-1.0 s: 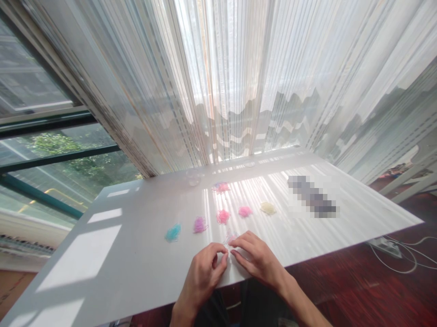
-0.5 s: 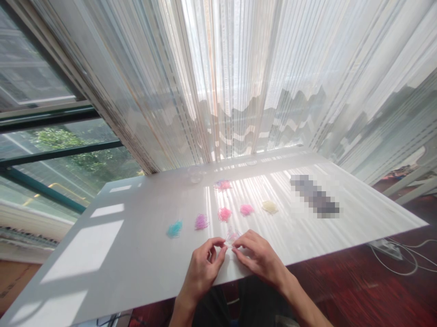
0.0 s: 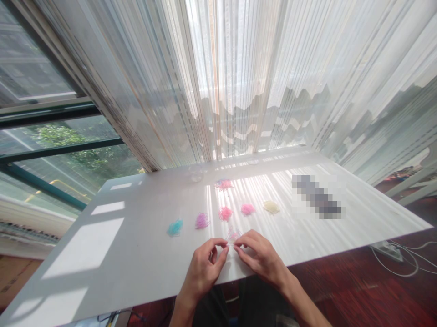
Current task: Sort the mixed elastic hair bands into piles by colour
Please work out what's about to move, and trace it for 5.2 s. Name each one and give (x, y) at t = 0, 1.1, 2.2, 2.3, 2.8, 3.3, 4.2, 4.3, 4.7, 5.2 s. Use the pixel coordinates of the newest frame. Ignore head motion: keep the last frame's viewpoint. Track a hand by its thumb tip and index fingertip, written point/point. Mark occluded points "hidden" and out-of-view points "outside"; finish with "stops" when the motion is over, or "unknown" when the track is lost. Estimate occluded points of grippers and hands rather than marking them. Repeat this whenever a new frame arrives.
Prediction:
pink elastic hair band: (234, 245) (252, 212) (250, 209) (250, 209) hidden hidden hidden hidden hidden hidden
purple elastic hair band: (234, 246) (252, 213) (251, 210) (251, 210) (229, 209) (202, 218) hidden hidden hidden hidden
coral pink elastic hair band: (228, 245) (227, 245) (228, 246) (228, 245) (221, 241) (201, 246) (223, 245) (223, 246) (219, 242) (222, 207)
left hand: (226, 248)/(227, 246) (225, 246)/(225, 247) (225, 247)/(226, 250) (225, 248)/(226, 251) (219, 243)/(220, 246) (200, 248)/(203, 250) (221, 246)/(221, 250) (220, 247)/(221, 251) (218, 241)/(218, 246) (221, 209)/(219, 209)
right hand: (238, 246)/(233, 247) (252, 212)/(251, 215) (250, 209)/(249, 211) (250, 209)/(249, 211) (231, 210)/(229, 211) (205, 218)/(202, 220) (246, 226)/(243, 230) stops

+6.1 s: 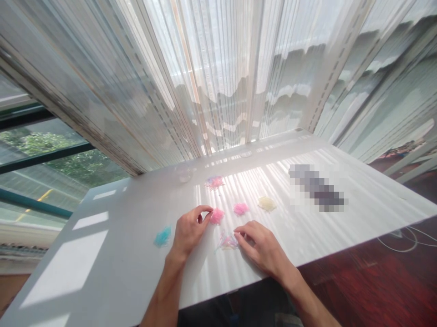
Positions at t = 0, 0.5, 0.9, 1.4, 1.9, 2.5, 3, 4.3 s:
left hand: (210, 214)/(211, 213) (210, 214)/(212, 213) (218, 216)/(221, 212) (220, 221)/(227, 212) (216, 219)/(221, 215) (206, 240)/(211, 234) (211, 252)/(213, 257) (213, 252)/(215, 245)
right hand: (238, 234)/(235, 237) (238, 234)/(235, 236) (238, 234)/(234, 236) (238, 234)/(235, 237) (238, 232)/(236, 237) (237, 234)/(234, 234) (232, 245)/(229, 241) (235, 239)/(221, 235)

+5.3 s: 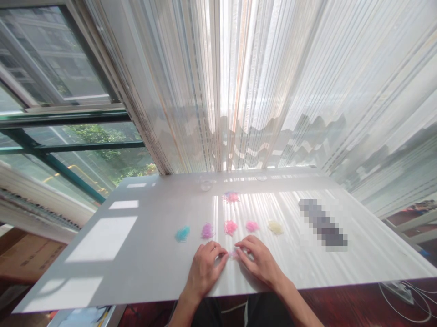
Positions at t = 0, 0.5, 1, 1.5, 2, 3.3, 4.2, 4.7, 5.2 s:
left hand: (226, 254)/(227, 257) (225, 254)/(226, 259) (224, 254)/(225, 257) (227, 254)/(227, 250) (225, 250)/(227, 250) (223, 257)/(228, 251) (231, 256)/(233, 259) (230, 255)/(234, 253) (232, 259)/(234, 253)
right hand: (240, 251)/(235, 250) (234, 252)/(232, 255) (236, 251)/(233, 254) (239, 249)/(236, 251) (241, 246)/(237, 249) (256, 244)/(253, 244) (240, 257)/(237, 258) (245, 251)/(242, 252) (245, 254)/(240, 253)

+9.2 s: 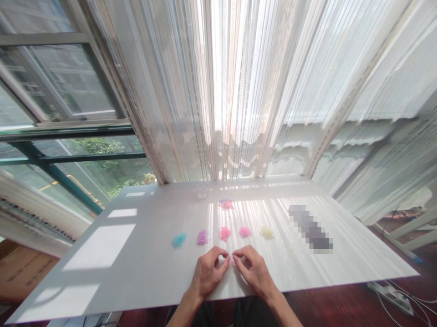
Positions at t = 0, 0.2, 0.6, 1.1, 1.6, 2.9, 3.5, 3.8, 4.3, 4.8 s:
teal elastic hair band: (230, 256) (230, 256) (230, 256) (216, 251) (171, 241) hidden hidden hidden hidden hidden
left hand: (226, 258)/(227, 259) (226, 258)/(227, 258) (226, 258)/(228, 259) (214, 253)/(217, 253) (168, 242)/(168, 243) (228, 265)/(229, 261) (225, 261)/(227, 263) (224, 257)/(226, 260) stops
right hand: (235, 257)/(232, 258) (235, 257)/(232, 257) (235, 257)/(232, 259) (238, 255)/(234, 255) (238, 255)/(234, 257) (240, 265)/(236, 263) (236, 258)/(228, 256) (233, 258)/(231, 261) stops

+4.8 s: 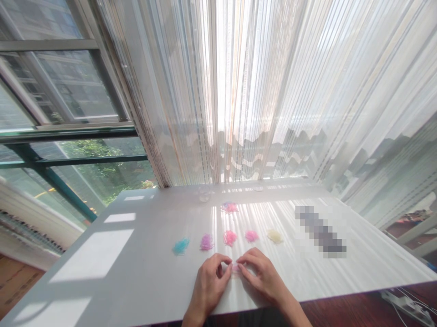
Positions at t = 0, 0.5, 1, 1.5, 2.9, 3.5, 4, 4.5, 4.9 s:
coral pink elastic hair band: (234, 263) (234, 266) (235, 265) (236, 266) (238, 261) (235, 259) (228, 249) (230, 237) (229, 233)
left hand: (229, 266)/(231, 267) (230, 266)/(230, 269) (230, 267)/(231, 268) (232, 269)/(232, 269) (236, 263)/(235, 264) (234, 259)/(233, 263) (229, 250)/(227, 251) (229, 238)/(230, 239) (227, 234)/(229, 235)
right hand: (240, 264)/(237, 267) (240, 264)/(237, 267) (240, 267)/(235, 269) (241, 266)/(236, 268) (241, 263)/(239, 265) (242, 261)/(241, 264) (243, 256)/(242, 263) stops

